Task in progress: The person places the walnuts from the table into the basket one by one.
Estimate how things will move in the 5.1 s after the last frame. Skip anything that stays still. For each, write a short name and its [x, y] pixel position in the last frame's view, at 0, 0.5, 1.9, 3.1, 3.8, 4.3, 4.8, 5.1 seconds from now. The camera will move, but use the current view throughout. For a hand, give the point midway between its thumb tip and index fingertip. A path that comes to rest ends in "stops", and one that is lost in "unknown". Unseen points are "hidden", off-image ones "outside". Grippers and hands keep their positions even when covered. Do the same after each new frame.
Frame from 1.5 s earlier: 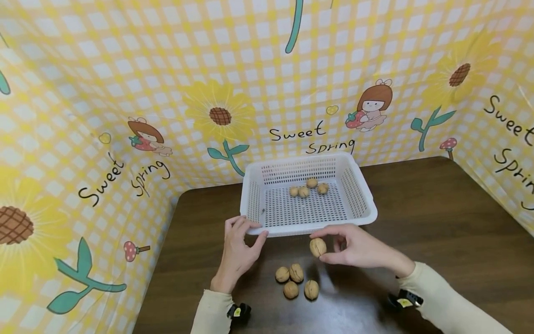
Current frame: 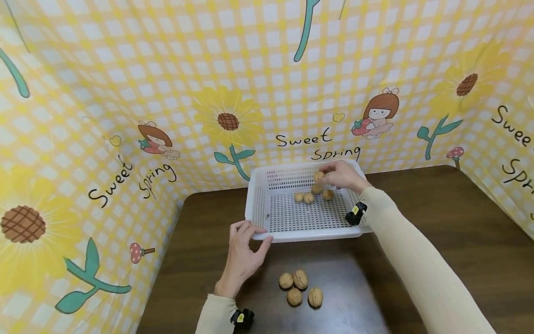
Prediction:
light brown walnut: [320, 177] [316, 190] [317, 197] stops
light brown walnut: [300, 279] [300, 279] [300, 279] [300, 279] [299, 278] [300, 274] [297, 270] [298, 263]
right hand: [308, 174] [305, 189] [299, 176] [291, 273] [289, 275] [289, 273] [286, 268] [289, 262]

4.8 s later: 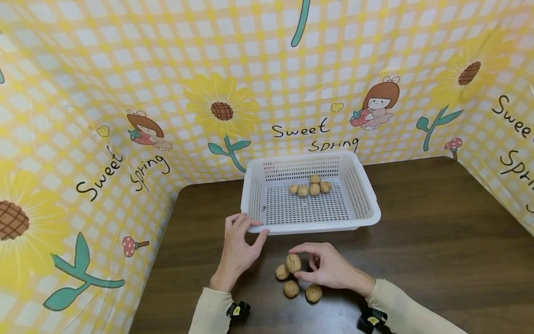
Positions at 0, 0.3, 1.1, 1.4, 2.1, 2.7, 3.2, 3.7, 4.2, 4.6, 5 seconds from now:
light brown walnut: [294, 263] [295, 257] [314, 186] [308, 161] [305, 157] [311, 175] [308, 181] [307, 182] [297, 182] stops
right hand: [283, 262] [285, 256] [301, 189] [296, 162] [295, 157] [299, 173] [297, 178] [296, 179] [301, 168] [295, 204] [286, 275]

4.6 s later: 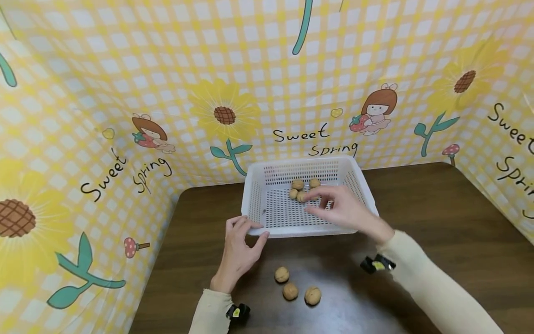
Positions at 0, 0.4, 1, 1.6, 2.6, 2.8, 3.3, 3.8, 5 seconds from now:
light brown walnut: [313, 296] [313, 296] [313, 294] [313, 295] [313, 275] [315, 260] [315, 205] [307, 173] [307, 182]
right hand: [295, 206] [286, 277] [302, 291] [303, 293] [303, 273] [306, 258] [307, 206] [298, 172] [296, 179]

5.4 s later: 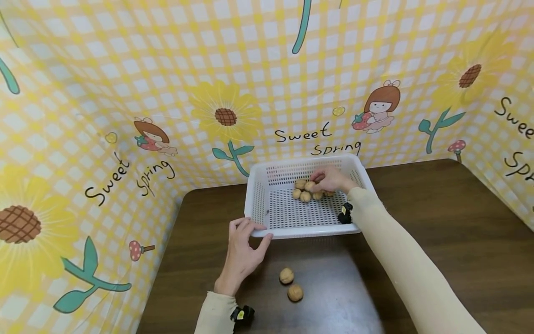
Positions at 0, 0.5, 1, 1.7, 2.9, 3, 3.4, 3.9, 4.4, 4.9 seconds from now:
darker brown walnut: [295, 293] [295, 293] [295, 293] [295, 293] [294, 300] [294, 300] [295, 300] [295, 299] [295, 293] [302, 236]
right hand: [301, 184] [298, 180] [284, 196] [288, 281] [285, 299] [285, 299] [285, 299] [286, 298] [285, 290] [294, 234]

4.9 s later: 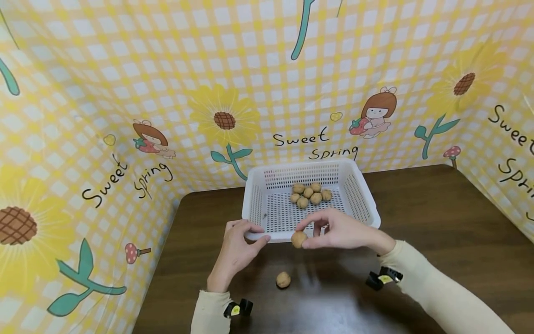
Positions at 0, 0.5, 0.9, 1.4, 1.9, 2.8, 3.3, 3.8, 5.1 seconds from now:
darker brown walnut: [299, 239] [308, 180] [311, 160] [319, 178] [317, 187] stops
right hand: [291, 237] [300, 177] [303, 159] [308, 176] [308, 185] [296, 180] [281, 218] [268, 270] [272, 279]

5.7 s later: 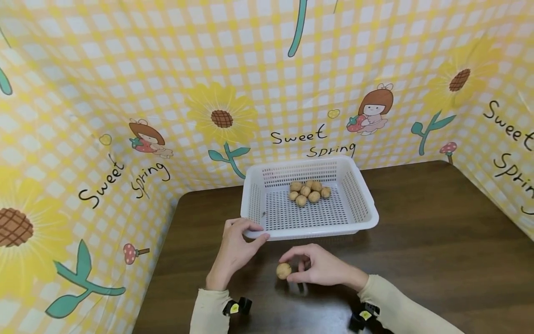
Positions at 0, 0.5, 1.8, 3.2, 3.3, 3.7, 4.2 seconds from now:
light brown walnut: [284, 271] [290, 240] [319, 165] [320, 179] [320, 180] [323, 182] [326, 184]
right hand: [275, 269] [282, 239] [309, 164] [310, 177] [310, 178] [310, 179] [308, 174]

